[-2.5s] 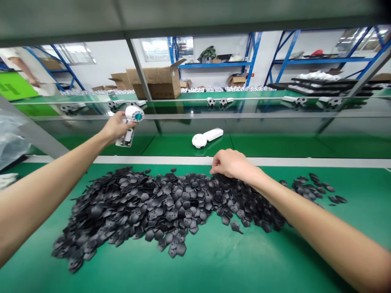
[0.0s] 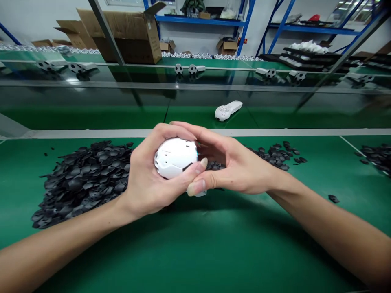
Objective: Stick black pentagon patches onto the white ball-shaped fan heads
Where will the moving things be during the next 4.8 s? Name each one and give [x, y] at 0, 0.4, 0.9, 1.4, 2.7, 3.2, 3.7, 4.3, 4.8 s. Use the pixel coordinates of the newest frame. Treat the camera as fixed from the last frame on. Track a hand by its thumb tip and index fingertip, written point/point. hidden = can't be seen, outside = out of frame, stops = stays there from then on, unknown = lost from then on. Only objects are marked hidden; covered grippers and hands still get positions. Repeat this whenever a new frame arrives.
white ball-head handheld fan: [177, 160] [174, 163] [175, 162] [175, 165] [192, 201] [196, 204] [174, 166] [176, 174] [173, 171]
black pentagon patch: [188, 167] [183, 162] [188, 162] [186, 163] hidden [183, 149] [185, 163] hidden hidden
black pentagon patch: hidden hidden hidden hidden hidden [192, 176] hidden hidden [177, 160]
left hand: [209, 159]/[195, 146] [204, 157]/[188, 143] [207, 160]/[190, 141] [199, 166]/[190, 150] [203, 153]/[195, 165] [207, 145]/[194, 157] [202, 156]/[193, 152] [200, 155]/[198, 160] [187, 132]/[190, 148]
right hand: [185, 191]/[168, 123] [231, 176]/[229, 181] [225, 184]/[233, 188] [220, 170]/[221, 180] [174, 189]/[198, 170] [184, 166]/[204, 166] [225, 181]/[224, 179] [222, 176]/[221, 177] [204, 176]/[207, 173]

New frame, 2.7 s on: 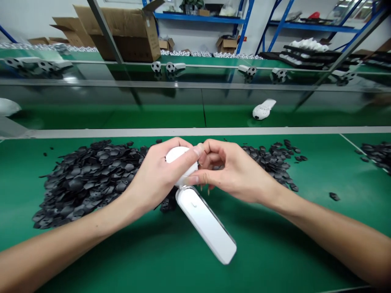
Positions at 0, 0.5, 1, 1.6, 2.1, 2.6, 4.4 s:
white ball-head handheld fan: [194, 199] [198, 202] [175, 164] [178, 172] [175, 169] [156, 176] [180, 180]
black pentagon patch: hidden [185, 147] [187, 160] hidden hidden hidden hidden
black pentagon patch: hidden [194, 174] hidden hidden [178, 158] [167, 204] [180, 185]
black pentagon patch: hidden hidden hidden hidden [212, 172] [219, 161] [183, 150]
left hand: [204, 150]/[196, 163] [209, 143]/[196, 155] [204, 154]/[195, 149] [202, 153]/[200, 158] [188, 129]/[191, 145] unknown
right hand: [176, 187]/[199, 168] [185, 164]/[205, 164] [226, 179]/[224, 177] [223, 174]/[222, 175] [207, 174]/[209, 171] [211, 167]/[219, 159] [224, 166]/[225, 169]

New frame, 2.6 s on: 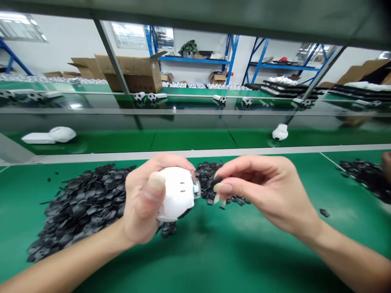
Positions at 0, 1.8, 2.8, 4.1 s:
white ball-head handheld fan: [176, 194] [188, 198] [188, 196] hidden
black pentagon patch: [184, 213] [189, 203] [196, 207] hidden
black pentagon patch: [217, 182] [190, 174] [202, 184] hidden
left hand: [179, 171]/[193, 175] [185, 166]/[199, 185] [202, 176]/[203, 181] unknown
right hand: [211, 187]/[216, 180] [222, 186]/[223, 189] [220, 188]/[221, 195] [213, 163]/[224, 164]

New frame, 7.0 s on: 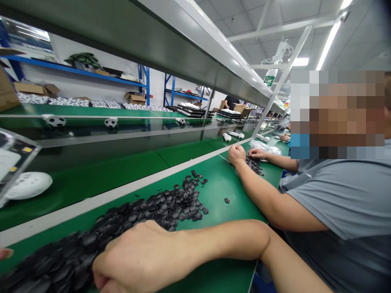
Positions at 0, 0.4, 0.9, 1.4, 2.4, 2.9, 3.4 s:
white ball-head handheld fan: hidden hidden [21, 242] [39, 238] [3, 283] [29, 252] [21, 183]
black pentagon patch: hidden [100, 194] [110, 226] [47, 273] hidden hidden hidden
right hand: outside/[108, 291] [96, 198]/[108, 200] [141, 213]/[114, 252] outside/[77, 266] unknown

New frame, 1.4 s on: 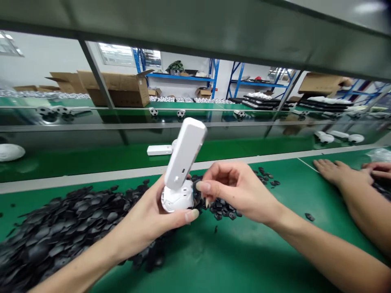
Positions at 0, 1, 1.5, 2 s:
white ball-head handheld fan: [181, 169] [180, 182] [176, 175] [159, 141]
right hand: [189, 195]/[205, 192] [185, 260]/[171, 200] [177, 233]/[167, 184] [199, 206]/[191, 206]

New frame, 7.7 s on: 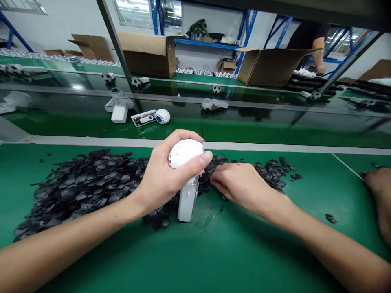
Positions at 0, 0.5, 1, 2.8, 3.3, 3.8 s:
white ball-head handheld fan: [187, 173] [187, 174] [186, 176] hidden hidden [171, 184]
black pentagon patch: hidden hidden [194, 165] hidden hidden [178, 194]
left hand: [214, 159]/[201, 148] [214, 159]/[201, 148] [204, 142]/[200, 151] unknown

